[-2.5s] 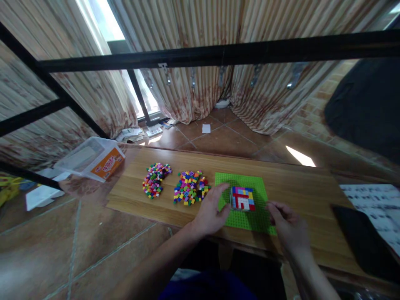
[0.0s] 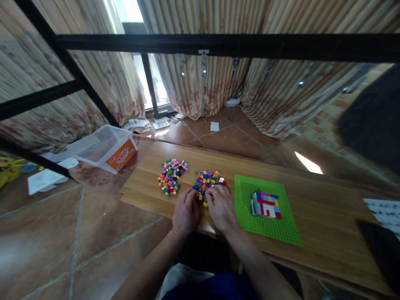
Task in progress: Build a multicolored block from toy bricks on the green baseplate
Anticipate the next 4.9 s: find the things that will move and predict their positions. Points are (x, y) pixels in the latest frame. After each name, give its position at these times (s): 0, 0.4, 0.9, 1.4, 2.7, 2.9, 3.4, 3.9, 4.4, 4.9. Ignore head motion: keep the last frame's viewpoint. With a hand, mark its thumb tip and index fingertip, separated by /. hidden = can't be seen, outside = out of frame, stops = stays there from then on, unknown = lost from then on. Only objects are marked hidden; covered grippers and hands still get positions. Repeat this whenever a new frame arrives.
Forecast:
light blue toy brick: hidden (250, 206) (280, 219) (233, 223) hidden hidden (219, 209) stops
dark blue toy brick: hidden hidden hidden hidden (194, 189) (195, 190) (224, 208) (288, 209) (281, 201) (277, 200)
left hand: (193, 201)/(198, 191) (193, 199)/(198, 192) (193, 199)/(197, 192) (193, 201)/(198, 193) (195, 206)/(198, 199) (195, 206)/(198, 198) (192, 203)/(197, 197) (203, 199)/(205, 194) (267, 200)/(277, 191) (269, 203)/(280, 196)
right hand: (208, 193)/(205, 194) (256, 210)/(250, 201) (287, 221)/(279, 213) (238, 223)/(233, 217) (196, 189)/(194, 191) (196, 188)/(194, 191) (226, 211)/(222, 208) (291, 213)/(287, 208) (287, 206)/(280, 201) (285, 205)/(276, 200)

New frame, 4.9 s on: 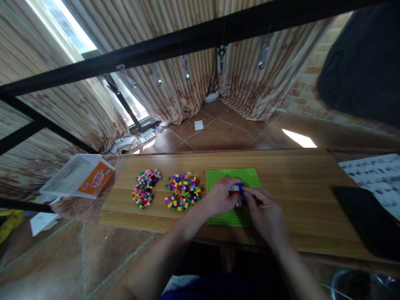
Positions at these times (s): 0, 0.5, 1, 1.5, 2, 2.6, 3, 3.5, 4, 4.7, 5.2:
left hand: (235, 194)/(244, 185) (237, 191)/(242, 179) (234, 187)/(238, 175) (169, 198)/(168, 188) (165, 194)/(166, 182) (173, 187)/(176, 177) (167, 187)/(171, 176) (164, 184)/(165, 175) (157, 180)/(163, 175) stops
right hand: (246, 194)/(240, 190) (243, 191)/(242, 190) (245, 193)/(246, 190) (260, 209)/(261, 206) (195, 196)/(195, 194) (187, 180)/(186, 179) (187, 182)/(188, 183) (188, 188)/(189, 187) (177, 196)/(175, 194) (167, 205)/(168, 204) (170, 195)/(169, 198)

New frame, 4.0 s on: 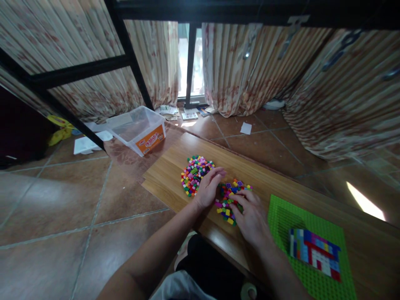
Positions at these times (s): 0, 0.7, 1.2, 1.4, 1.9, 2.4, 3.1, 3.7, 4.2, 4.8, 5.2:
pink toy brick: hidden hidden hidden (271, 215) (322, 283) (390, 291) (340, 250) (343, 253) (341, 255) (338, 258) (337, 250)
left hand: (220, 175)/(224, 170) (221, 174)/(224, 170) (222, 175)/(222, 169) (237, 185)/(237, 177) (321, 270)/(326, 272) (331, 251)/(340, 241) (325, 239)/(335, 243) (327, 239)/(337, 245) (337, 246)/(335, 248) (339, 245)/(338, 242) (259, 224)/(258, 218)
right hand: (232, 203)/(228, 198) (218, 205)/(218, 204) (234, 201)/(229, 202) (270, 212)/(258, 214) (325, 277)/(296, 254) (388, 291)/(359, 269) (342, 254)/(330, 249) (350, 265)/(332, 249) (347, 263)/(330, 250) (345, 265)/(327, 252) outside

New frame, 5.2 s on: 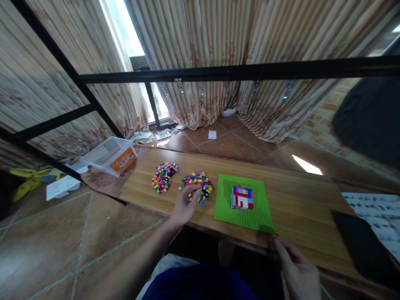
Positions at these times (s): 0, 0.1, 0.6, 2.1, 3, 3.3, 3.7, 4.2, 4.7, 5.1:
light blue toy brick: (202, 203) (202, 203) (202, 203) (202, 203) (200, 206) (218, 216) (259, 223) (262, 217) (262, 215) (259, 207)
left hand: (200, 191)/(202, 189) (191, 197)/(193, 194) (190, 208)/(189, 199) (186, 211)/(190, 202) (188, 210)/(191, 200) (188, 208)/(191, 199) (211, 215)/(215, 205) (222, 216)/(227, 207) (228, 217)/(233, 204) (230, 215)/(235, 200)
right hand: (274, 240)/(271, 239) (270, 250)/(269, 248) (233, 232)/(233, 220) (231, 233)/(232, 219) (201, 205)/(198, 203) (220, 218)/(217, 213) (262, 226)/(259, 219) (264, 218)/(263, 214) (264, 215)/(263, 213) (261, 207)/(261, 205)

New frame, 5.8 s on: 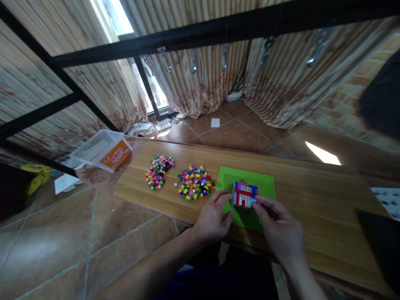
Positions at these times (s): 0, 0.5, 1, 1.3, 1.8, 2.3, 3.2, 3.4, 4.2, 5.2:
light blue toy brick: (252, 201) (244, 198) (259, 201) (257, 205) (216, 216) (198, 199) hidden hidden hidden hidden
green toy brick: hidden hidden hidden hidden hidden hidden hidden (218, 205) (269, 211) (257, 210)
left hand: (231, 214)/(235, 197) (232, 208)/(236, 193) (229, 205)/(232, 196) (229, 206)/(231, 195) (195, 210)/(199, 208) (187, 204)/(190, 196) (199, 192)/(198, 193) (199, 191)/(198, 191) (202, 192)/(199, 191) (219, 198)/(219, 196)
right hand: (256, 203)/(255, 199) (246, 199)/(246, 196) (263, 204)/(263, 200) (260, 207)/(259, 203) (217, 220)/(216, 216) (203, 201)/(202, 197) (210, 197)/(206, 192) (221, 208)/(217, 201) (270, 215)/(269, 208) (254, 215)/(255, 208)

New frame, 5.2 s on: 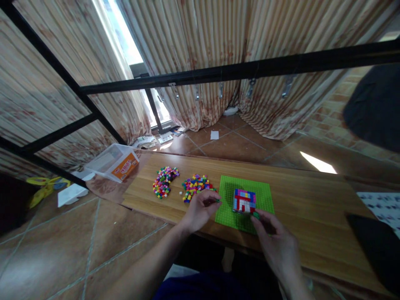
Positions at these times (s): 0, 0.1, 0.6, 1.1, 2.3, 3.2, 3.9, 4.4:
left hand: (221, 203)/(221, 202) (223, 205)/(223, 202) (228, 205)/(233, 203) (231, 203)/(240, 199) (231, 201)/(235, 193) stops
right hand: (253, 218)/(254, 213) (252, 218)/(254, 213) (249, 213)/(252, 208) (249, 211)/(249, 206) (240, 204)/(238, 198) (240, 203)/(237, 200) (241, 205)/(237, 204) (244, 201)/(244, 203)

